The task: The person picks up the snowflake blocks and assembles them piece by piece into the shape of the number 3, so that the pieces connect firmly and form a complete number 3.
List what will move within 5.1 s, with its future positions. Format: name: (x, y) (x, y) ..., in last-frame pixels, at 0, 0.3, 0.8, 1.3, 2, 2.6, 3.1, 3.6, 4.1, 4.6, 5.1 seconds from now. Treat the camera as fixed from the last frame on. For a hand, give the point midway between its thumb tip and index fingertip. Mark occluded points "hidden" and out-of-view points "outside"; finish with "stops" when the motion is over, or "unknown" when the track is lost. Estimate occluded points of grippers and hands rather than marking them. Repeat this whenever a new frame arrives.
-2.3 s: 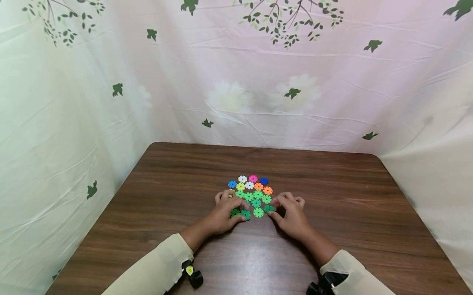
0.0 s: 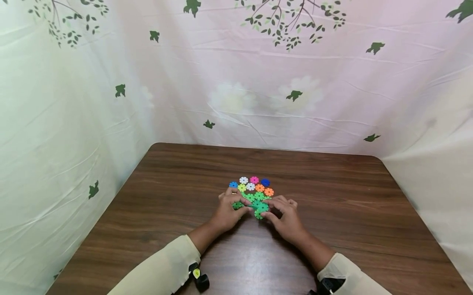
teal snowflake block: (251, 206) (252, 207) (253, 209) (251, 206) (245, 201) (241, 198) stops
teal snowflake block: (263, 208) (263, 208) (263, 210) (260, 208) (254, 201) (249, 198) stops
left hand: (255, 209) (257, 210) (258, 212) (256, 208) (249, 202) stops

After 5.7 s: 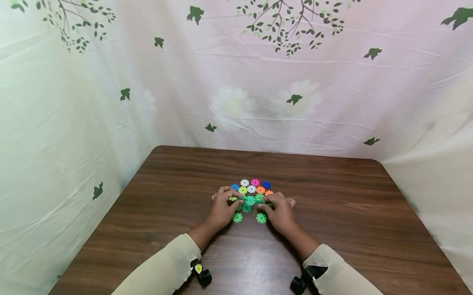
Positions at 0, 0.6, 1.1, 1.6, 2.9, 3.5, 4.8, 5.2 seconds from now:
teal snowflake block: (259, 203) (258, 202) (258, 203) (259, 204) (258, 202) (252, 206) (245, 195) (244, 195)
left hand: (247, 201) (247, 201) (247, 202) (248, 204) (252, 202) (255, 209) (248, 198) (245, 196)
right hand: (263, 206) (263, 205) (263, 205) (262, 207) (260, 205) (257, 209) (253, 208) (252, 209)

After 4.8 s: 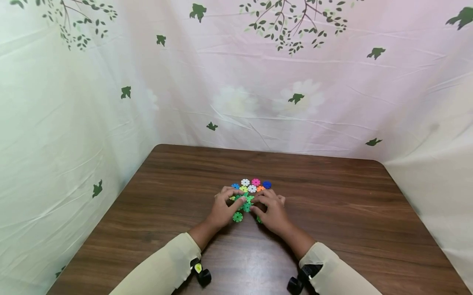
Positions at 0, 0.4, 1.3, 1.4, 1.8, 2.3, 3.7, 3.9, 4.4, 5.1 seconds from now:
teal snowflake block: (247, 207) (247, 207) (247, 207) (247, 207) (247, 207) (247, 208) (252, 209) (253, 203) (253, 199) (255, 198)

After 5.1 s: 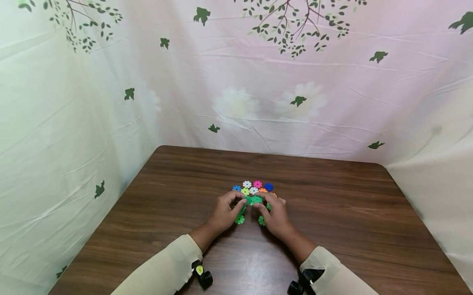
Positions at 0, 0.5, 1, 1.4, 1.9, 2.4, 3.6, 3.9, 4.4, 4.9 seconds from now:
teal snowflake block: hidden hidden hidden hidden (241, 202) (235, 195) (233, 196) (233, 196) (233, 198) (235, 200)
teal snowflake block: (256, 200) (255, 203) (254, 202) (252, 200) (249, 201) (242, 194) (240, 194) (240, 196) (241, 197) (244, 199)
right hand: (258, 202) (255, 205) (256, 204) (259, 200) (257, 203) (256, 201) (260, 219) stops

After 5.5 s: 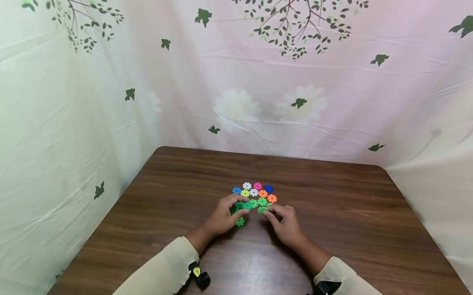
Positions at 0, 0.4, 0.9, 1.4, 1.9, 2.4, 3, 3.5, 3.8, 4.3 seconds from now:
teal snowflake block: (248, 206) (250, 209) (253, 212) (254, 213) (255, 214) (251, 208) (247, 204) stops
light green snowflake block: (262, 210) (262, 209) (262, 210) (263, 212) (261, 213) (259, 207) (253, 201) stops
left hand: (253, 208) (255, 212) (258, 214) (260, 215) (261, 216) (258, 210) (254, 204) stops

